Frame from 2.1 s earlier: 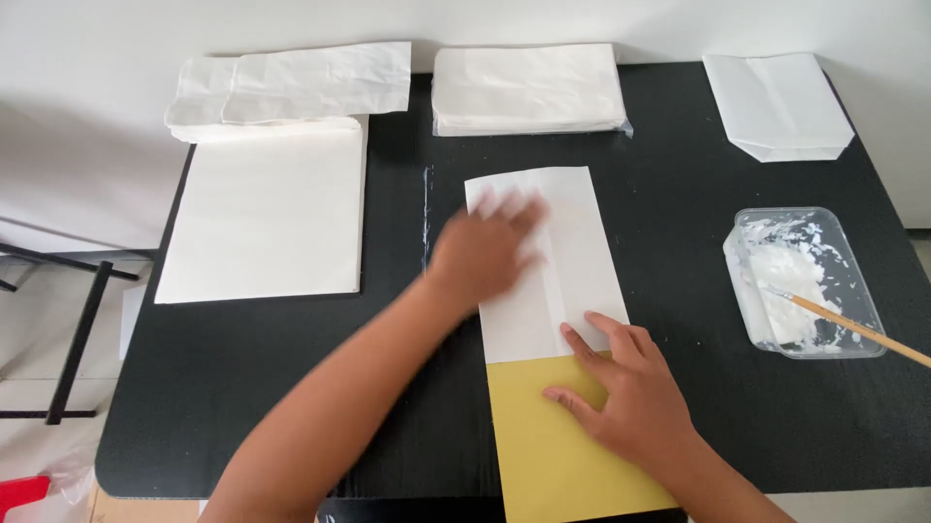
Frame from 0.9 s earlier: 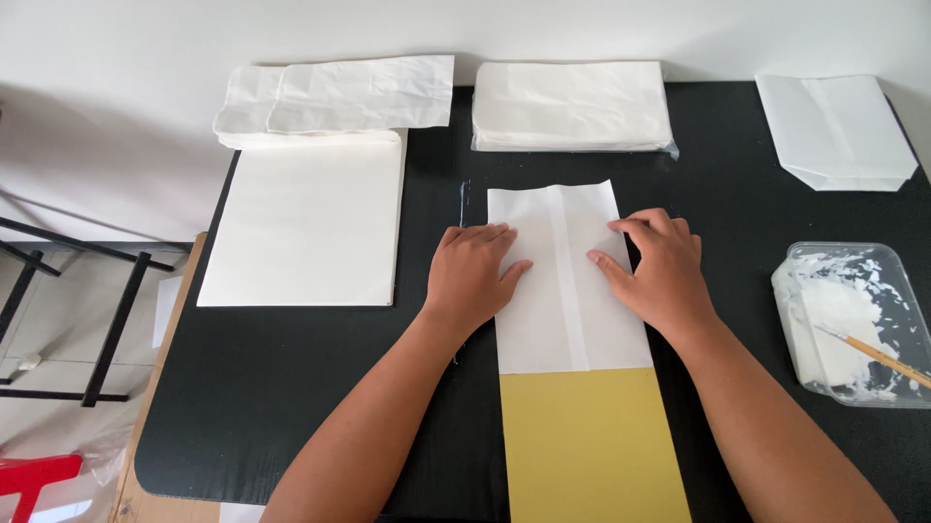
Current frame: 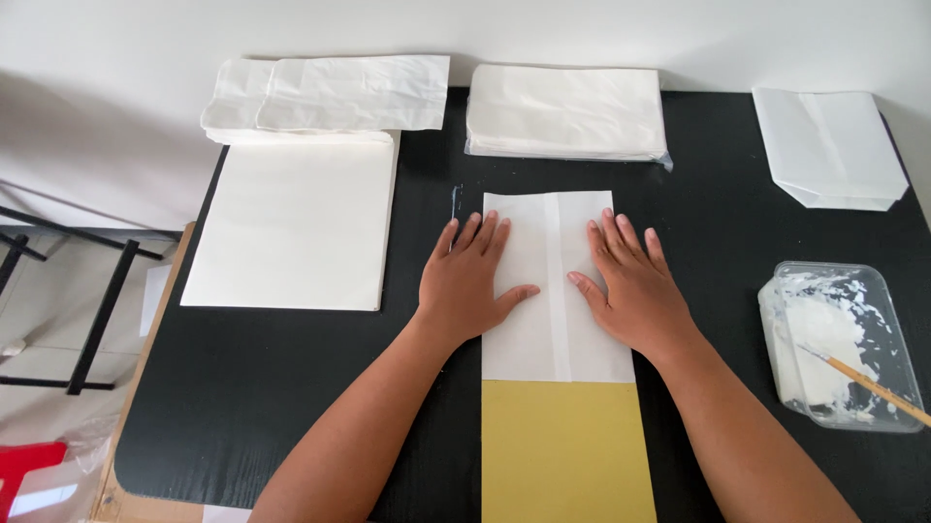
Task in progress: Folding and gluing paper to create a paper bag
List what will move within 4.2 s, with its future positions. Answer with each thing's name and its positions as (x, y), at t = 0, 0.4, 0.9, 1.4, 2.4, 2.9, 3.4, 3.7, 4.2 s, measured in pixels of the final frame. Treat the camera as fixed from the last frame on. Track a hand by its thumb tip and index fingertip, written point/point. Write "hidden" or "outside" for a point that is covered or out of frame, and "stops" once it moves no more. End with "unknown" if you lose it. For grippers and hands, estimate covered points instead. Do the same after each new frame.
white paper bag: (556, 286) (555, 289) (555, 287) (558, 289) (556, 286) (559, 291) (560, 290) (558, 290) (564, 306)
yellow cardboard template: (564, 452) (564, 452) (564, 452) (564, 452) (564, 452) (564, 452) (564, 452) (564, 452) (573, 472)
left hand: (534, 287)/(505, 224) (536, 293)/(502, 219) (555, 263)/(574, 221) (574, 242)/(612, 216) (570, 398)/(559, 312) (525, 280)/(530, 237) (526, 262)/(529, 221) (526, 254)/(531, 213) (521, 272)/(532, 246)
right hand: (572, 275)/(591, 229) (573, 279)/(588, 231) (578, 277)/(607, 236) (578, 291)/(601, 254) (573, 288)/(595, 248) (557, 301)/(565, 259) (555, 297)/(591, 239) (554, 296)/(595, 234) (595, 280)/(609, 241)

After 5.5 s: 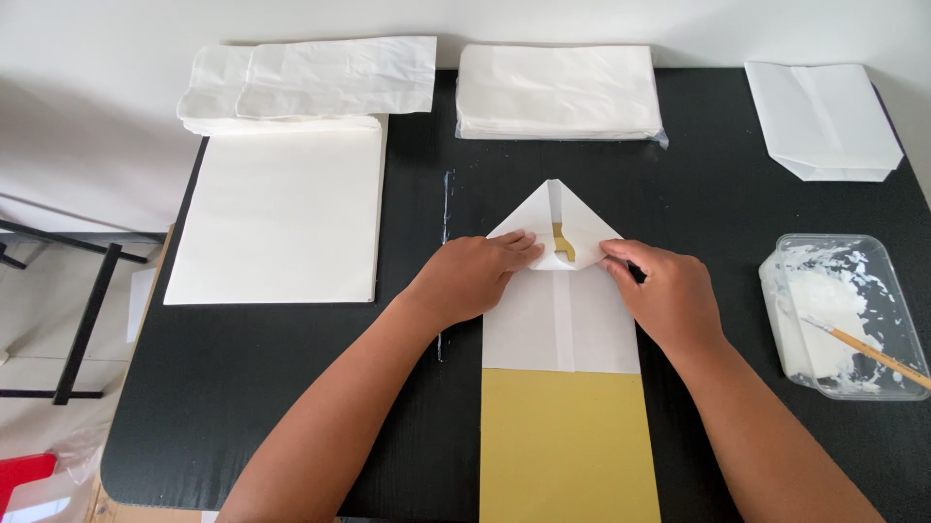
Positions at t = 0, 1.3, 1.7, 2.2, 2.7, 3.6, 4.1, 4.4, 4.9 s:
left hand: (505, 269)/(535, 253) (539, 292)/(536, 244) (572, 329)/(548, 254) (564, 350)/(553, 283) (557, 342)/(554, 293) (553, 330)/(552, 298) (541, 263)/(567, 238) (563, 258)/(561, 204) (573, 215)/(580, 174)
right hand: (611, 263)/(605, 244) (563, 299)/(582, 239) (550, 329)/(581, 262) (552, 330)/(581, 264) (549, 330)/(578, 264) (550, 352)/(557, 289) (544, 361)/(549, 297) stops

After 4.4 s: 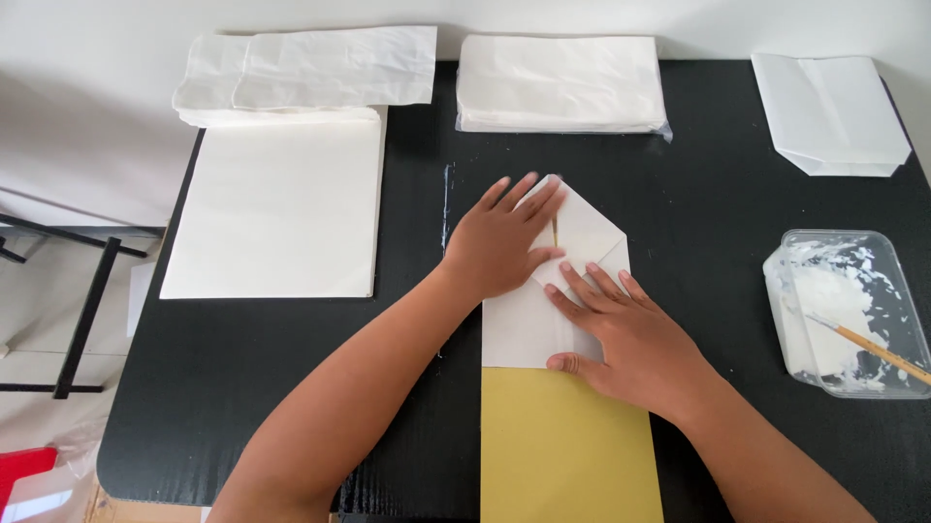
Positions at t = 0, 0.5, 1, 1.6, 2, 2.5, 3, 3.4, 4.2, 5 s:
left hand: (563, 251)/(561, 197) (574, 207)/(581, 166) (594, 242)/(608, 194) (589, 234)/(608, 191) (588, 233)/(601, 190) (528, 313)/(553, 275) (549, 340)/(561, 292) (552, 374)/(561, 311) (550, 369)/(557, 293) (566, 349)/(563, 283)
right hand: (541, 359)/(547, 295) (541, 358)/(547, 294) (571, 320)/(584, 259) (527, 392)/(538, 303) (543, 356)/(556, 289) (539, 366)/(552, 296) (577, 303)/(565, 276) (580, 300)/(579, 250) (576, 283)/(559, 252) (591, 272)/(586, 242)

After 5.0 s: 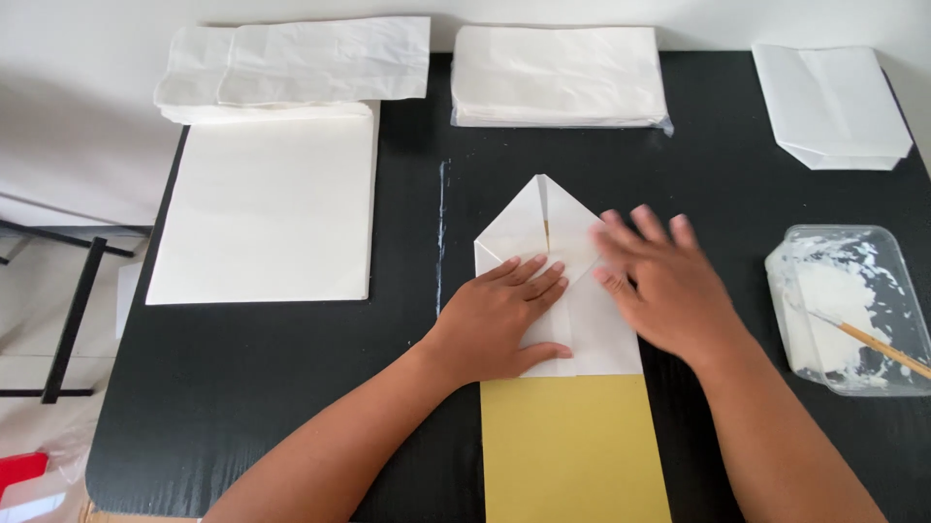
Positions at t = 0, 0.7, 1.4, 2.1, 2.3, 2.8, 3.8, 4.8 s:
white paper bag: (553, 283) (553, 284) (555, 285) (554, 284) (551, 281) (551, 283) (551, 286) (557, 306)
yellow cardboard template: (570, 450) (570, 450) (570, 450) (570, 450) (570, 450) (570, 450) (570, 450) (545, 470)
left hand: (572, 353)/(567, 284) (562, 344)/(561, 282) (554, 329)/(548, 292) (538, 330)/(534, 254) (536, 329)/(527, 252) (525, 297)/(532, 257) (539, 282)/(535, 271) (533, 276)/(541, 259)
right hand: (596, 272)/(589, 241) (578, 286)/(566, 259) (578, 288)/(564, 259) (545, 327)/(535, 268) (529, 351)/(526, 288) (566, 309)/(560, 290) (565, 275)/(562, 274) (569, 251)/(566, 253)

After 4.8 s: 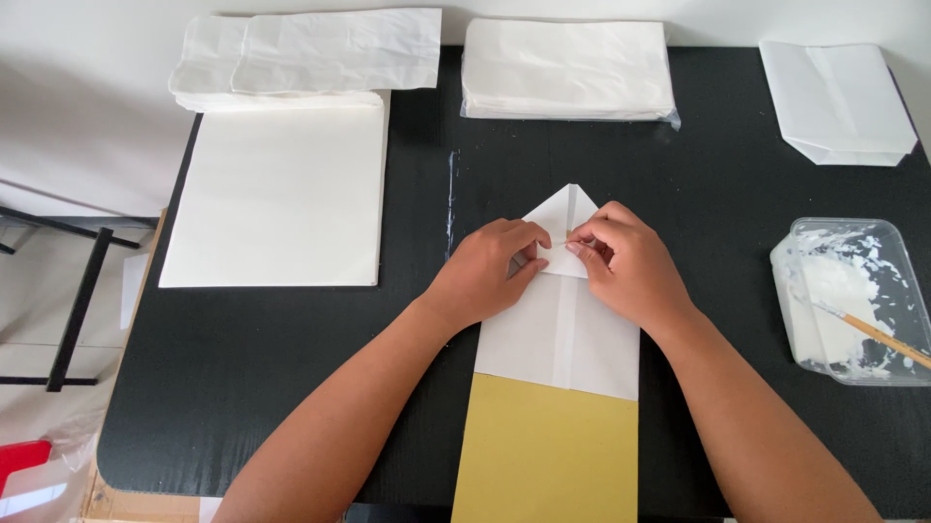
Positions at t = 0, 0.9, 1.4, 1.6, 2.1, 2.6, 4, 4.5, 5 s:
white paper bag: (563, 295) (560, 270) (559, 267) (562, 269) (561, 264) (570, 255) (571, 255) (562, 234) (563, 227)
yellow cardboard template: (550, 455) (591, 440) (585, 439) (583, 401) stops
left hand: (540, 264)/(549, 248) (531, 269)/(535, 246) (528, 267)/(529, 235) (567, 295)/(569, 236) (559, 282)/(557, 220) (563, 284)/(564, 234) (559, 284)/(560, 231) (554, 260)/(553, 212) (548, 254)/(547, 205)
right hand: (576, 241)/(573, 243) (563, 293)/(567, 253) (571, 287)/(578, 243) (571, 290)/(577, 242) (576, 284)/(575, 238) (585, 280)/(591, 232) (826, 522)/(806, 478) (614, 233)/(598, 213) (576, 243)/(572, 203)

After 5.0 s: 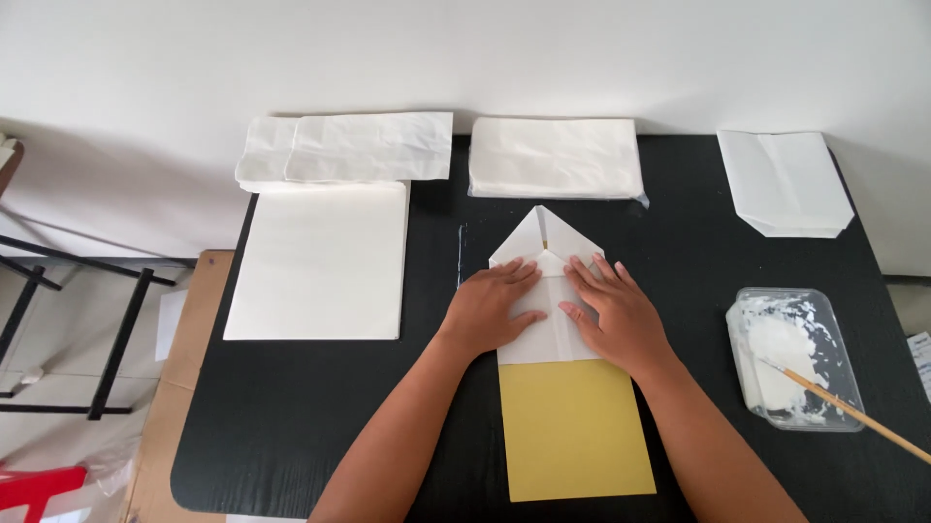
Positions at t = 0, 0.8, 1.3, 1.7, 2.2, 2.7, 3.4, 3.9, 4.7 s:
left hand: (540, 312)/(540, 270) (539, 302)/(530, 256) (540, 295)/(540, 262) (552, 301)/(548, 263) (549, 305)/(541, 255) (544, 304)/(545, 265) (547, 296)/(549, 266) (583, 267)/(585, 235) (540, 282)/(532, 237)

